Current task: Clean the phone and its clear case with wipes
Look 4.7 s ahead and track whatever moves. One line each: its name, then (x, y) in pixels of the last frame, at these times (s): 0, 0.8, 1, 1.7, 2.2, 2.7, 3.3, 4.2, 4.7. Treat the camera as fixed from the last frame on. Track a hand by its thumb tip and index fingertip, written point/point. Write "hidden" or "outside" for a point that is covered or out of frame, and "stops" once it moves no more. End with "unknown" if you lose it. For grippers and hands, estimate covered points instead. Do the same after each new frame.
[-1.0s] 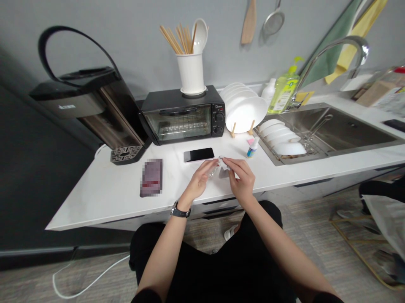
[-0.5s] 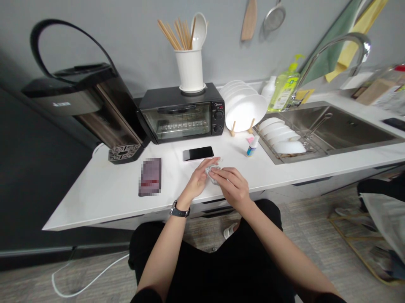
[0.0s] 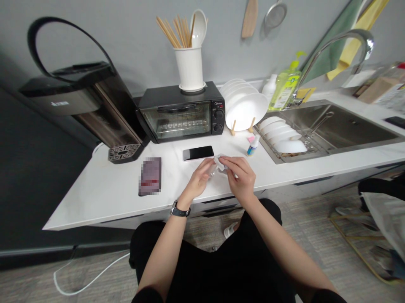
white cleaning wipe: (220, 164) (220, 164) (210, 173) (218, 165) (208, 172) (222, 165) (207, 172) (208, 171) (215, 165)
right hand: (229, 166)/(217, 160) (227, 166)/(216, 160) (218, 176)/(206, 171) (228, 165)/(217, 159) (216, 177)/(205, 170) (229, 162)/(219, 155) (215, 179)/(206, 172) (216, 177)/(206, 172) (223, 170)/(211, 163)

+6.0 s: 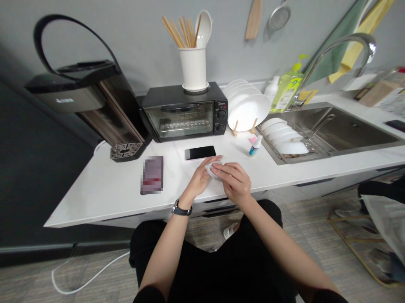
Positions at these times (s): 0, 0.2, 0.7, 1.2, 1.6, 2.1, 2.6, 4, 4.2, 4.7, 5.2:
clear phone case: (213, 166) (215, 167) (214, 166) (214, 166) (213, 167) (212, 167) (207, 173) stops
white cleaning wipe: (212, 170) (225, 164) (211, 174) (221, 163) (215, 163) (216, 163) (222, 173) (198, 180) (194, 184) (223, 170) (194, 183)
left hand: (209, 174)/(221, 158) (209, 174)/(222, 159) (214, 172)/(222, 157) (209, 174)/(222, 159) (208, 173)/(220, 157) (206, 170)/(220, 160) (202, 178)/(203, 175) (199, 181)/(203, 185) (196, 183)/(203, 183) (202, 180)/(207, 179) (196, 183)/(202, 184)
right hand: (222, 173)/(211, 168) (231, 164)/(221, 158) (219, 179)/(209, 174) (227, 167)/(219, 160) (224, 167)/(213, 160) (224, 167)/(213, 159) (226, 166)/(223, 164) (207, 185)/(196, 177) (202, 190)/(191, 182) (228, 170)/(218, 161) (203, 189)/(192, 182)

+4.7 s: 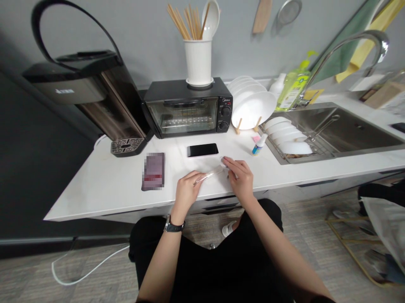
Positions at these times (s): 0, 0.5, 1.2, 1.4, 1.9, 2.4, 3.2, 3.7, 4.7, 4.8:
white cleaning wipe: (226, 168) (197, 181) (197, 180) (196, 182) (226, 168) (199, 181) (196, 183) (225, 169) (223, 172) (208, 176)
left hand: (205, 178)/(209, 177) (198, 180)/(205, 182) (199, 179)/(204, 182) (198, 181)/(205, 179) (205, 178)/(209, 178) (200, 180)/(204, 185) (198, 181)/(204, 182) (206, 178)/(209, 179) (206, 178)/(209, 179) (203, 178)/(205, 183)
right hand: (232, 168)/(222, 159) (206, 187)/(195, 179) (207, 184)/(196, 175) (203, 188)/(191, 181) (231, 168)/(221, 159) (209, 185)/(197, 177) (204, 188)/(191, 180) (231, 171)/(220, 162) (228, 173)/(217, 163) (216, 179)/(205, 169)

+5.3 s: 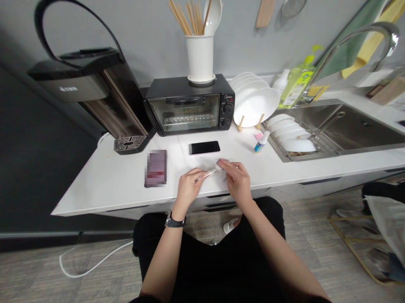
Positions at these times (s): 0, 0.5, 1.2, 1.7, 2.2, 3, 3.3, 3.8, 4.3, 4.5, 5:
white cleaning wipe: (221, 169) (199, 177) (225, 168) (202, 177) (213, 173) (225, 166) (197, 179) (229, 167) (205, 175) (229, 167) (196, 180)
left hand: (207, 175)/(210, 177) (201, 176)/(203, 183) (207, 174)/(210, 176) (203, 175)/(205, 182) (206, 175)/(207, 179) (207, 174)/(209, 176) (199, 177)/(202, 182) (208, 174)/(210, 176) (204, 175)/(205, 183) (208, 175)/(210, 176) (199, 177)/(203, 181)
right hand: (228, 171)/(216, 162) (210, 180)/(196, 172) (231, 169)/(220, 159) (213, 180)/(200, 172) (221, 174)/(209, 165) (232, 167)/(221, 158) (205, 184)/(194, 175) (235, 165)/(224, 158) (217, 179)/(203, 172) (234, 166)/(224, 158) (204, 185)/(192, 176)

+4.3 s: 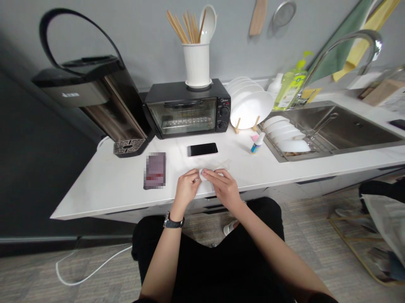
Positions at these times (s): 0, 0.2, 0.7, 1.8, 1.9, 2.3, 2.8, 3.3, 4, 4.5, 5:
white cleaning wipe: (203, 175) (226, 167) (194, 180) (208, 174) (221, 167) (200, 175) (226, 166) (197, 178) (200, 176) (224, 166) (196, 180)
right hand: (214, 180)/(201, 172) (232, 166)/(221, 159) (202, 185)/(190, 176) (218, 177)/(206, 170) (228, 169)/(217, 161) (209, 178)/(198, 169) (231, 167)/(220, 159) (205, 183)/(192, 175) (209, 179)/(196, 171) (231, 165)/(219, 158) (204, 183)/(191, 178)

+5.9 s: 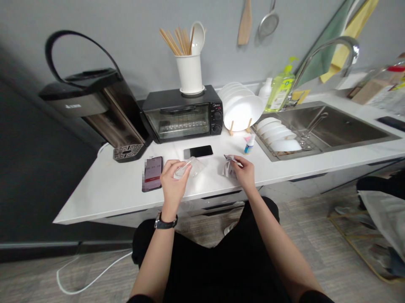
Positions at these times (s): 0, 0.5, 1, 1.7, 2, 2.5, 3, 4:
clear phone case: (189, 168) (208, 168) stops
white cleaning wipe: (228, 167) (222, 165) (209, 175) (206, 177) (211, 170) (207, 175) (203, 178) (202, 176)
left hand: (189, 167)/(188, 166) (208, 171)/(216, 161) (210, 176)/(214, 163) stops
right hand: (231, 160)/(229, 157) (226, 163)/(222, 156) (216, 176)/(206, 169) (213, 177)/(200, 169) (221, 170)/(207, 162) (214, 174)/(201, 168) (211, 176)/(196, 169) (210, 178)/(194, 171)

